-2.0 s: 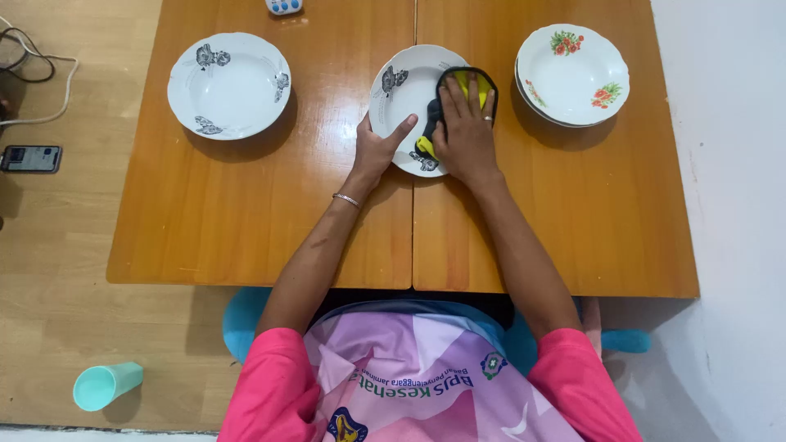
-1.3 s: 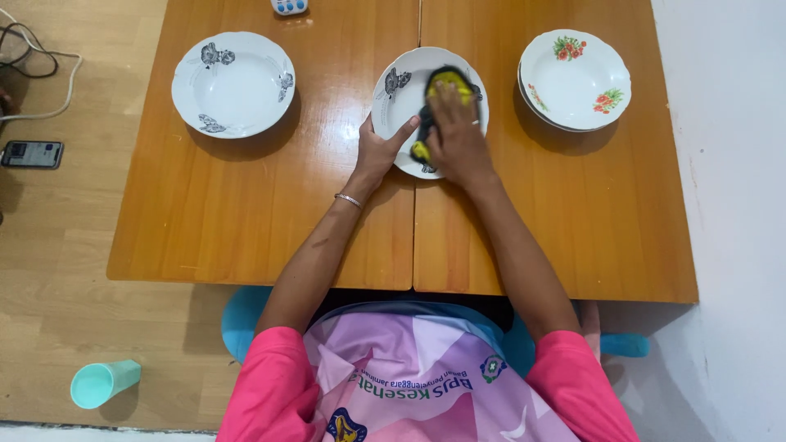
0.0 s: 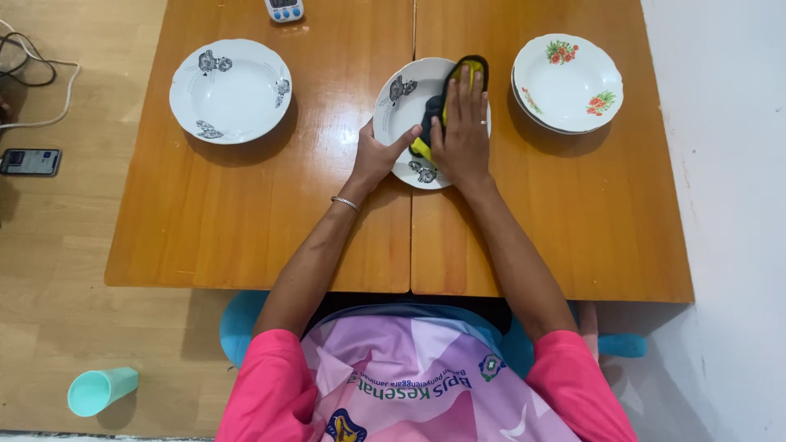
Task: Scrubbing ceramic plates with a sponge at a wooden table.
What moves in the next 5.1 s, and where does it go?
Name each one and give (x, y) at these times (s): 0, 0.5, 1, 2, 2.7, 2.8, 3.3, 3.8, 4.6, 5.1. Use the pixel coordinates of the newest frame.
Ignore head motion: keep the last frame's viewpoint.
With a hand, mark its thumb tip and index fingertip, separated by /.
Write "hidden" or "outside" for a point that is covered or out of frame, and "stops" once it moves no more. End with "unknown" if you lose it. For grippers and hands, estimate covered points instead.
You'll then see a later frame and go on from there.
yellow and black sponge cloth: (454, 103) (426, 106) (419, 111) (458, 98) (416, 116) (434, 106) (446, 94) (450, 93) (447, 94) (424, 101)
left hand: (419, 129)/(406, 112) (432, 148)/(416, 116) (430, 149)/(413, 117) (429, 145)/(413, 118) (424, 140)/(410, 117) stops
right hand: (436, 118)/(455, 76) (414, 135)/(410, 86) (404, 147)/(393, 102) (452, 111)/(453, 70) (404, 143)/(398, 104) (418, 132)/(419, 87) (434, 130)/(437, 73) (430, 121)/(444, 74) (432, 114)/(444, 77) (426, 132)/(421, 89)

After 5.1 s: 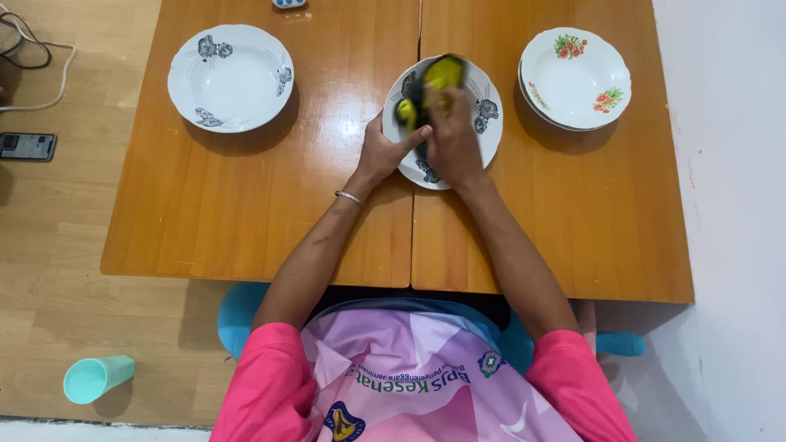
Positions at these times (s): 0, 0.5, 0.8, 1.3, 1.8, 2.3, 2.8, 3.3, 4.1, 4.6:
yellow and black sponge cloth: (432, 95) (414, 106) (450, 90) (424, 106) (410, 121) (422, 124) (454, 125) stops
left hand: (429, 130)/(417, 112) (430, 134)/(417, 117) (434, 140)/(418, 110) (433, 143)/(417, 112) (430, 138)/(417, 116) (434, 141)/(419, 108) (416, 113)/(409, 101) (413, 108)/(409, 102) (416, 112)/(410, 102) (419, 113)/(410, 101)
right hand: (433, 127)/(429, 82) (417, 135)/(406, 99) (445, 113)/(450, 70) (426, 137)/(424, 92) (417, 142)/(415, 99) (429, 137)/(423, 110) (453, 136)/(452, 115) (461, 135)/(466, 114) (463, 133)/(469, 108) (461, 138)/(464, 113)

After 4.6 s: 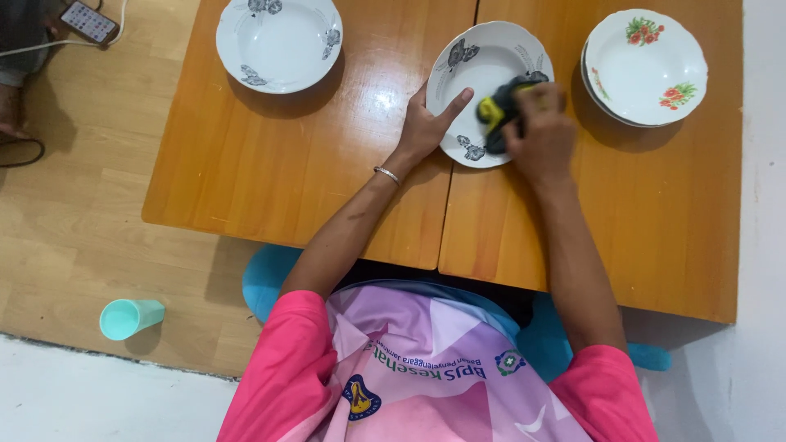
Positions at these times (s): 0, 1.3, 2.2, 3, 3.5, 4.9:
yellow and black sponge cloth: (511, 109) (499, 118) (486, 130) (509, 113) (497, 124) (466, 139)
left hand: (470, 93)/(460, 80) (476, 102)/(463, 81) (475, 103)/(464, 88) (465, 98)/(461, 92) (462, 98)/(458, 88) (414, 71)/(442, 71)
right hand: (510, 123)/(517, 96) (494, 133)/(500, 103) (475, 146)/(472, 117) (505, 128)/(510, 100) (496, 139)/(496, 110) (461, 157)/(460, 130)

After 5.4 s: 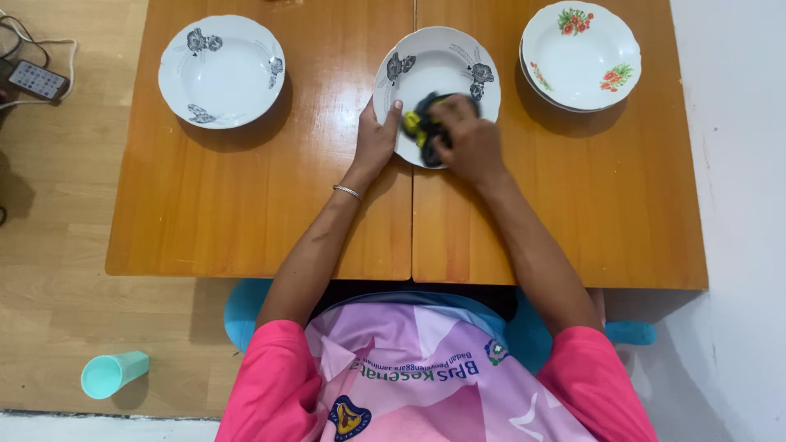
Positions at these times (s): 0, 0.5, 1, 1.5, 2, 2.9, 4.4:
yellow and black sponge cloth: (434, 124) (466, 105) (447, 118) (429, 132) (452, 115) (470, 99) (435, 126)
left hand: (399, 101)/(401, 92) (407, 109)/(397, 92) (410, 113)/(397, 92) stops
right hand: (436, 141)/(435, 113) (462, 122)/(464, 92) (443, 141)/(442, 108) (426, 156)/(423, 120) (451, 134)/(452, 100) (464, 118)/(470, 87) (435, 147)/(435, 114)

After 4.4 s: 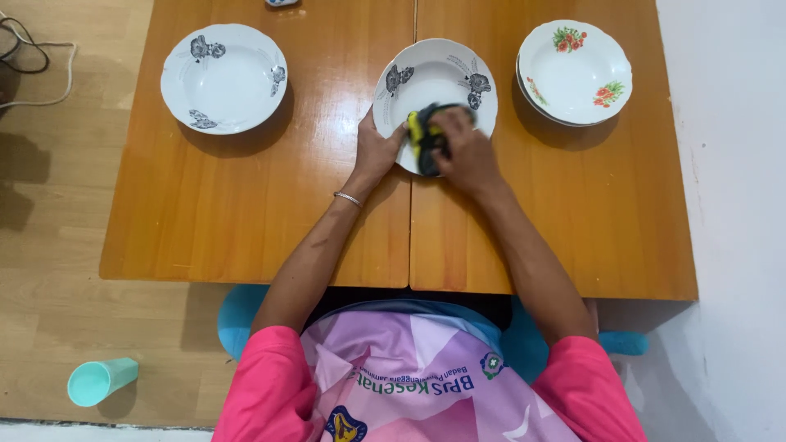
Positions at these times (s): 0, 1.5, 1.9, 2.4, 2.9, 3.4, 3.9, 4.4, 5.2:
yellow and black sponge cloth: (436, 134) (457, 119) (462, 117) (458, 117) (452, 125) (453, 120) (453, 117) (442, 125) (463, 98)
left hand: (409, 124)/(398, 104) (407, 123)/(395, 102) (408, 123)/(397, 104) (407, 124)/(396, 104) (408, 124)/(397, 104) (408, 124)/(397, 103) (408, 123)/(396, 102) (408, 123)/(399, 103) (377, 96)/(396, 93)
right hand: (435, 155)/(436, 122) (451, 140)/(455, 108) (458, 135)/(460, 104) (451, 139)/(456, 108) (450, 143)/(449, 112) (450, 138)/(451, 107) (450, 137)/(449, 105) (444, 145)/(440, 113) (463, 122)/(466, 77)

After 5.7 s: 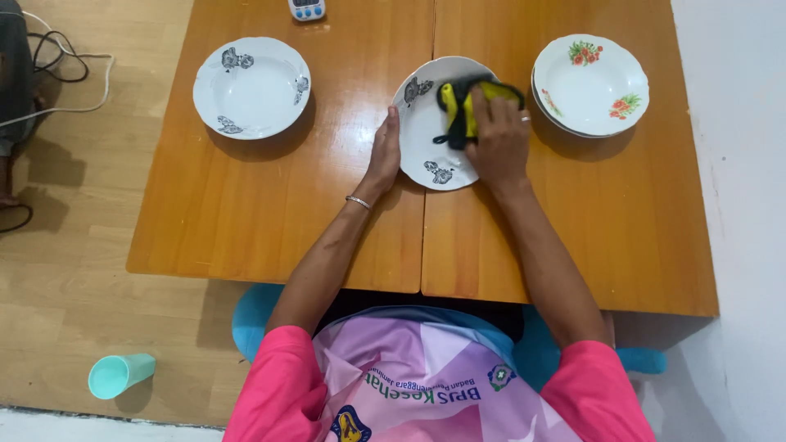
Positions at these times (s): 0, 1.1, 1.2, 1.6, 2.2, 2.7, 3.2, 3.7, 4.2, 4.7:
white plate with black floral pattern: (448, 123) (451, 122) (450, 124) (450, 123) (453, 133) (459, 132) (459, 132) (455, 131) (435, 115) (429, 110)
yellow and black sponge cloth: (474, 107) (424, 136) (433, 129) (432, 130) (477, 96) (454, 110) (427, 132) (425, 127) (424, 134) (441, 136)
left hand: (393, 110)/(412, 106) (392, 108)/(415, 115) (392, 108)/(414, 112) (391, 108)/(415, 111) (418, 115)/(429, 127) (442, 138)/(432, 126) (439, 135)/(429, 127) (427, 124)/(425, 125) (378, 103)/(397, 97) (387, 102)/(390, 92)
right hand: (474, 137)/(476, 88) (430, 166)/(413, 130) (447, 151)/(427, 121) (442, 152)/(421, 129) (479, 122)/(482, 77) (452, 128)/(447, 98) (434, 160)/(425, 118) (428, 164)/(414, 127) (437, 164)/(412, 135) (444, 157)/(439, 134)

